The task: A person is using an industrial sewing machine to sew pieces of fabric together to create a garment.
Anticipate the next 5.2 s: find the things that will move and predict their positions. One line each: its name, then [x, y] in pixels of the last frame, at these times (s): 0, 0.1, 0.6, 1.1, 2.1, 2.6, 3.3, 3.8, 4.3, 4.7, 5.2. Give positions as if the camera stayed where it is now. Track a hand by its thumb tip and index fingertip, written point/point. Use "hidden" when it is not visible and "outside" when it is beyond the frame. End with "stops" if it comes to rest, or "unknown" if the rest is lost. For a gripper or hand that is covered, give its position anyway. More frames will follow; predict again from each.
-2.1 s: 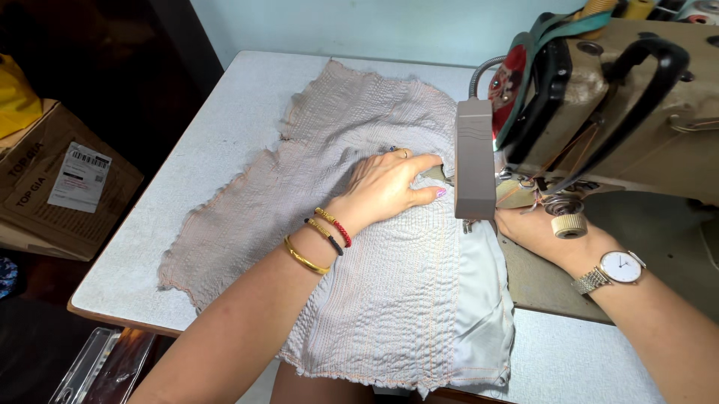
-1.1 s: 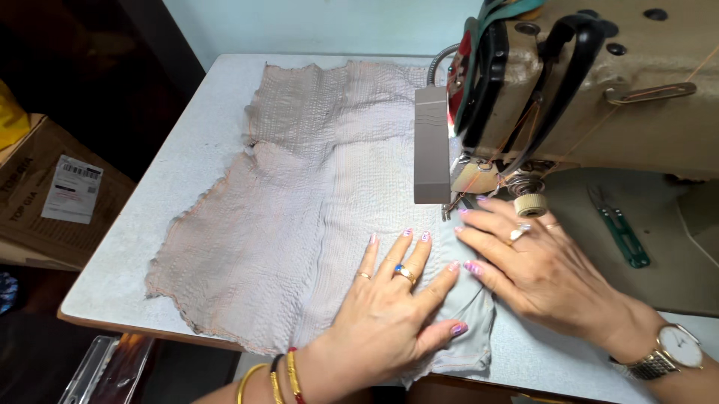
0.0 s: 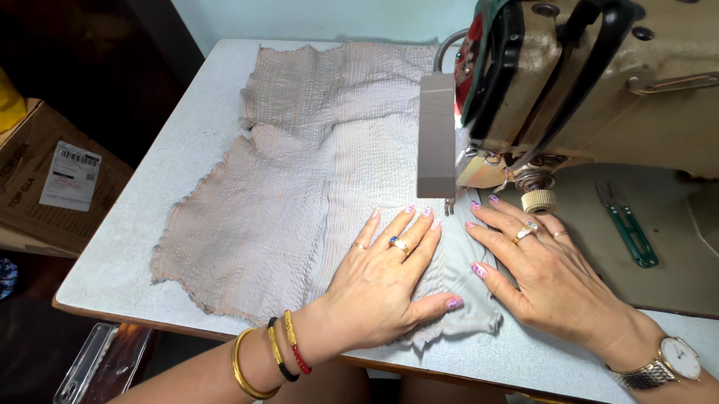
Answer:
gray shirred fabric piece: [331, 196] [332, 190] [336, 169] [340, 156] [332, 132] [333, 135] [287, 258] [469, 335] [536, 329] [543, 325] [547, 310]
green thread snips: [627, 227] [627, 227] [627, 227] [627, 227] [627, 227] [632, 231] outside stops
left hand: [455, 304]/[437, 228] [457, 299]/[437, 223] [457, 272]/[441, 196] [457, 248]/[448, 189] [453, 224]/[445, 138] [400, 154]/[400, 104] [370, 225]/[315, 232] [415, 262]/[410, 232] [448, 303]/[441, 241] [462, 299]/[431, 218] [465, 273]/[430, 199]
right hand: [481, 271]/[469, 230] [485, 266]/[468, 238] [494, 260]/[471, 253] [503, 260]/[471, 247] [476, 254]/[473, 206] [659, 283]/[656, 244] [476, 295]/[479, 252] [535, 308]/[522, 288] [571, 253]/[553, 249] [577, 223]/[559, 225] [595, 190]/[577, 190]

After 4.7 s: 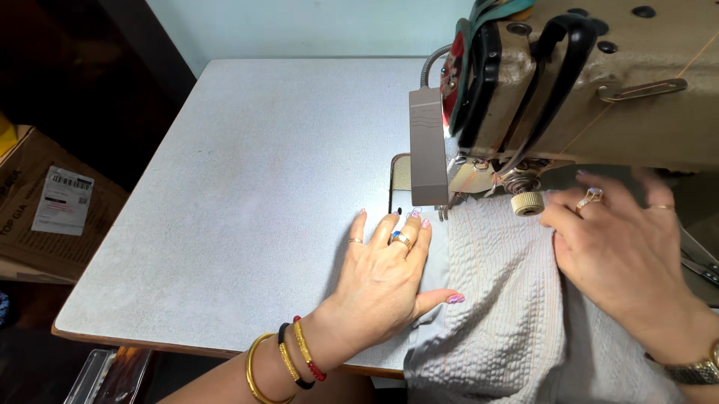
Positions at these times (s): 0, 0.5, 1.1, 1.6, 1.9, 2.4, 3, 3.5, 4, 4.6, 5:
gray shirred fabric piece: [539, 320] [542, 306] [543, 290] [561, 281] [574, 280] [579, 279] [579, 275] [574, 273] [567, 272] [565, 276] [574, 282]
left hand: [460, 299]/[426, 222] [462, 274]/[423, 204] [458, 234]/[446, 166] [454, 242]/[437, 216] [458, 293]/[435, 228] [468, 284]/[430, 208] [461, 252]/[414, 216] [458, 225]/[454, 166] [461, 239]/[457, 159] [478, 295]/[428, 265] [516, 364]/[520, 368]
right hand: [565, 220]/[548, 223] [579, 187]/[562, 188] [561, 190]/[568, 214] [453, 312]/[478, 237] [471, 317]/[488, 237] [483, 286]/[495, 211] [482, 247]/[493, 196] [481, 221]/[487, 184] [479, 215]/[491, 191] [522, 190]/[525, 215] [528, 207]/[541, 214]

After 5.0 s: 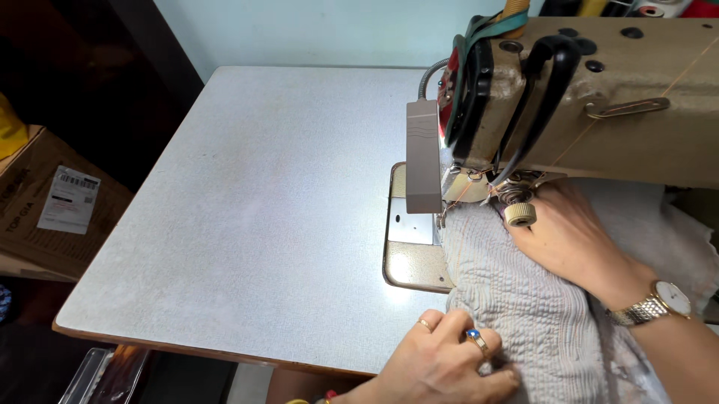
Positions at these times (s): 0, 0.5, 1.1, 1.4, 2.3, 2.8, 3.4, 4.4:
gray shirred fabric piece: [567, 292] [413, 315] [358, 278] [338, 259] [329, 229] [328, 228] [323, 227] [330, 204]
left hand: [507, 372]/[511, 376] [315, 239]/[318, 238] [453, 288]/[448, 236] [436, 285]/[448, 240] [412, 269]/[444, 239] [403, 260]/[435, 240] [436, 326]/[457, 287] [448, 277]/[466, 238]
right hand: [525, 217]/[536, 225] [491, 264]/[481, 266] [485, 286]/[475, 266] [475, 296]/[479, 286] [468, 260]/[452, 239] [476, 262]/[455, 233] [472, 264]/[449, 243] [488, 255]/[460, 226]

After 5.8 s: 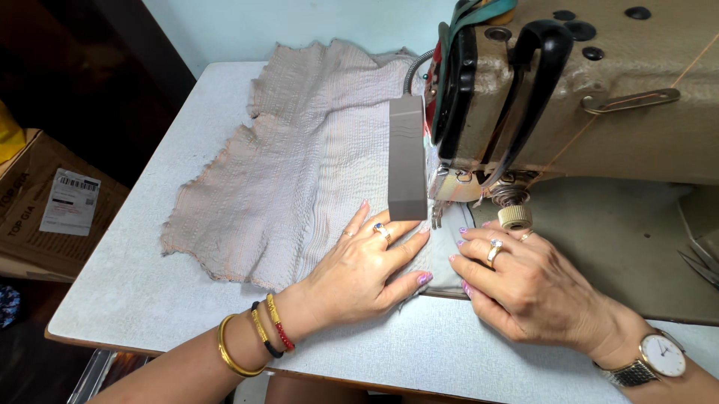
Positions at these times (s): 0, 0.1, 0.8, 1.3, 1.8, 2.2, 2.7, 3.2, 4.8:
gray shirred fabric piece: [320, 180] [320, 177] [313, 164] [310, 154] [309, 153] [266, 255] [404, 349] [531, 334] [546, 290]
left hand: [424, 281]/[427, 236] [424, 273]/[427, 230] [423, 239]/[426, 220] [424, 217]/[431, 183] [357, 176]/[344, 138] [353, 244]/[306, 248] [381, 240]/[402, 215] [424, 300]/[422, 247] [446, 252]/[422, 178]
right hand: [466, 281]/[453, 263] [465, 280]/[454, 259] [461, 264]/[454, 229] [463, 257]/[457, 213] [451, 273]/[438, 245] [343, 394]/[323, 324] [515, 385]/[496, 380] [585, 242]/[587, 273] [684, 191]/[658, 170]

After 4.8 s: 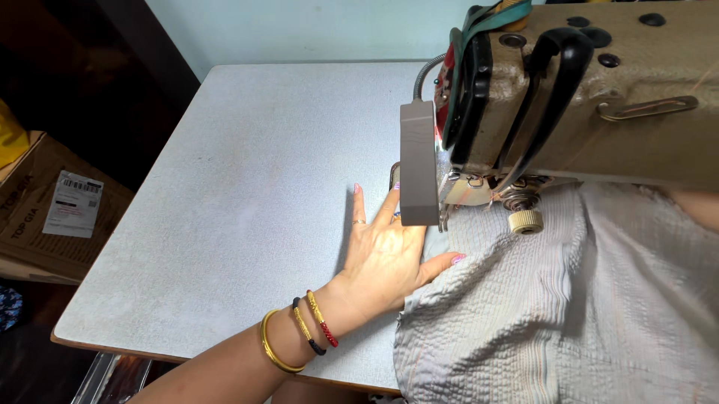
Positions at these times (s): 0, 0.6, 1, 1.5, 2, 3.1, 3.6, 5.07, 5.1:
gray shirred fabric piece: [556, 297] [574, 302] [581, 298] [583, 292] [581, 295] [576, 290] [576, 293] [583, 299] [586, 300]
left hand: [459, 260]/[435, 186] [447, 274]/[426, 252] [436, 277]/[428, 240] [435, 264]/[427, 229] [430, 235]/[434, 205] [417, 186]/[432, 169] [424, 204]/[434, 190] [532, 369]/[550, 371] [531, 377]/[553, 376]
right hand: [694, 197]/[667, 175] [467, 327]/[496, 249] [492, 342]/[510, 259] [505, 316]/[511, 237] [505, 292]/[508, 220] [487, 260]/[486, 209] [461, 307]/[450, 268] [597, 226]/[578, 187] [600, 220]/[572, 179]

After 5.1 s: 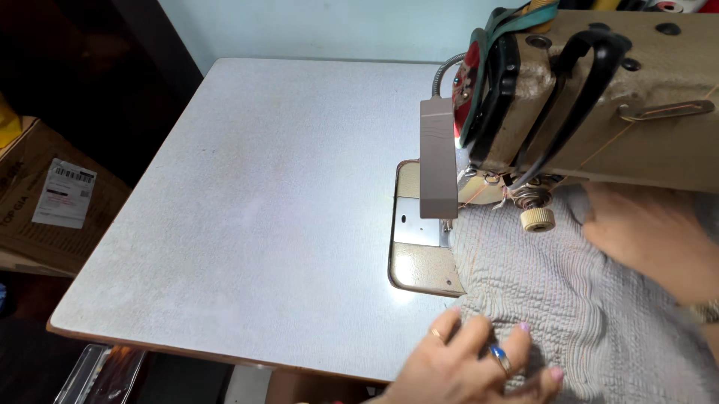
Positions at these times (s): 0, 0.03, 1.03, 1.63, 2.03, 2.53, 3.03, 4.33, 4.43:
gray shirred fabric piece: [579, 292] [580, 293] [384, 281] [386, 297] [344, 266] [319, 221] [319, 215] [323, 203] [323, 204]
left hand: [531, 356]/[550, 356] [529, 365]/[552, 362] [429, 250]/[405, 213] [510, 363]/[469, 277] [354, 299]/[390, 250] [444, 302]/[452, 262] [437, 328]/[454, 269] [442, 314]/[447, 256] [441, 329]/[451, 271]
right hand: [590, 224]/[573, 186] [593, 218]/[567, 178] [480, 339]/[488, 339] [552, 262]/[530, 232] [489, 340]/[492, 321] [479, 273]/[468, 255] [483, 261]/[477, 257] [481, 299]/[459, 281] [478, 306]/[457, 287]

